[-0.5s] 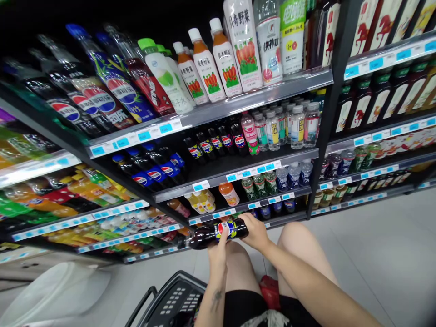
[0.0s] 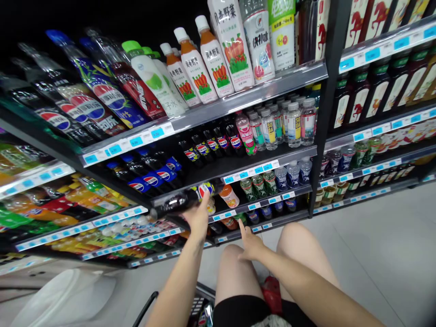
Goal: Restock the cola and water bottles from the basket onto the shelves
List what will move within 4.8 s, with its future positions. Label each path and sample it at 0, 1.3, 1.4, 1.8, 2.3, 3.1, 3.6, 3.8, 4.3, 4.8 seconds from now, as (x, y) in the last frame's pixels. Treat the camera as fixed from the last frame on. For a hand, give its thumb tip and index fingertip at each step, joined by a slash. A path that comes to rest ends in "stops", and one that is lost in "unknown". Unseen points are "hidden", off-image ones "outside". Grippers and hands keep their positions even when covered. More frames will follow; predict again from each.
black Pepsi bottle with lime-green label: (187, 199) (207, 150) stops
left hand: (208, 190)/(201, 190) (222, 161)/(206, 159) (221, 160)/(207, 159) (221, 160)/(207, 156) (219, 162)/(209, 158) stops
right hand: (241, 263)/(240, 220) (242, 259)/(235, 227) (242, 259)/(234, 229) (241, 262)/(234, 232) (241, 262)/(236, 236) (241, 259)/(239, 243) (243, 259)/(242, 243) (243, 259)/(242, 243) (245, 262)/(244, 246) (244, 267)/(245, 250)

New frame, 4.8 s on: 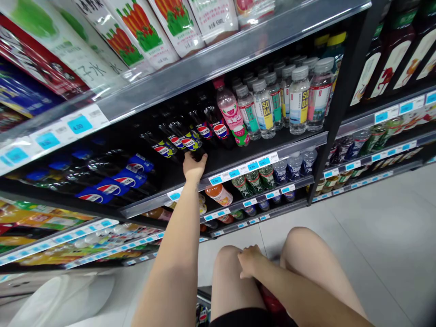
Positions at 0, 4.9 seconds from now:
left hand: (206, 155)/(193, 152) (198, 283)/(197, 295)
right hand: (241, 282)/(241, 258) (257, 286)/(253, 261)

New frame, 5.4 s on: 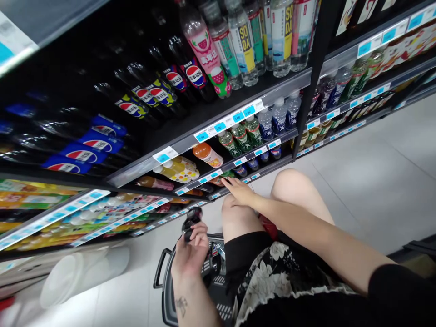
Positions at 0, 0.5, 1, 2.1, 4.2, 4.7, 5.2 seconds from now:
black Pepsi bottle with magenta label: (193, 221) (224, 204) (224, 196) (217, 176) (168, 89) (171, 86) (170, 84)
left hand: (194, 235)/(188, 228) (221, 224)/(223, 222) (217, 213)/(224, 218) (232, 185)/(212, 181) (187, 91)/(161, 82) (196, 107)/(182, 103) (193, 111)/(186, 108)
right hand: (231, 207)/(223, 179) (227, 199)/(221, 185) (227, 191)/(223, 175) (226, 198)/(232, 183) (225, 214)/(218, 198) (225, 209)/(222, 202) (227, 211)/(222, 204)

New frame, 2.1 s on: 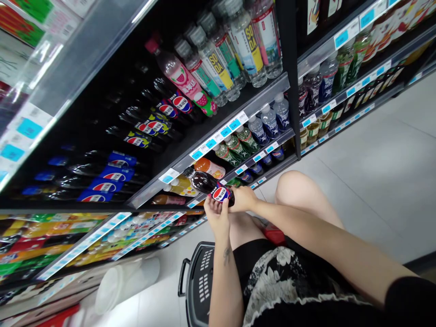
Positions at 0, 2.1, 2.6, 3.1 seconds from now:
black Pepsi bottle with magenta label: (214, 190) (161, 120) (163, 117) (162, 115)
left hand: (227, 198)/(210, 195) (177, 117)/(154, 115) (188, 129)/(176, 129) (187, 133)/(179, 132)
right hand: (225, 210)/(231, 193) (230, 224)/(224, 208) (230, 219)/(227, 211) (232, 221)/(228, 213)

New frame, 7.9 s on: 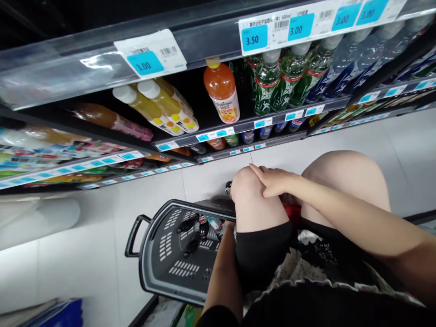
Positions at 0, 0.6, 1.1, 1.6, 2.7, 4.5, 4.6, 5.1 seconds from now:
black Pepsi bottle with magenta label: hidden (221, 231) (207, 250) (276, 188) (298, 174) hidden hidden outside
right hand: (267, 193)/(250, 165) (268, 195)/(253, 168) (268, 196)/(255, 169) (262, 186)/(263, 151) (281, 152)/(288, 123) (269, 181)/(262, 145) (270, 182)/(261, 147) (271, 179)/(263, 153)

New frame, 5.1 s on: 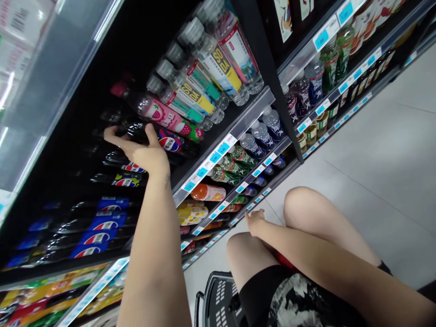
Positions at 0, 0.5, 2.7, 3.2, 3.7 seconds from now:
right hand: (254, 236)/(246, 213) (256, 233)/(250, 218) (261, 249)/(252, 228) (266, 241)/(259, 220) (270, 242)/(249, 220)

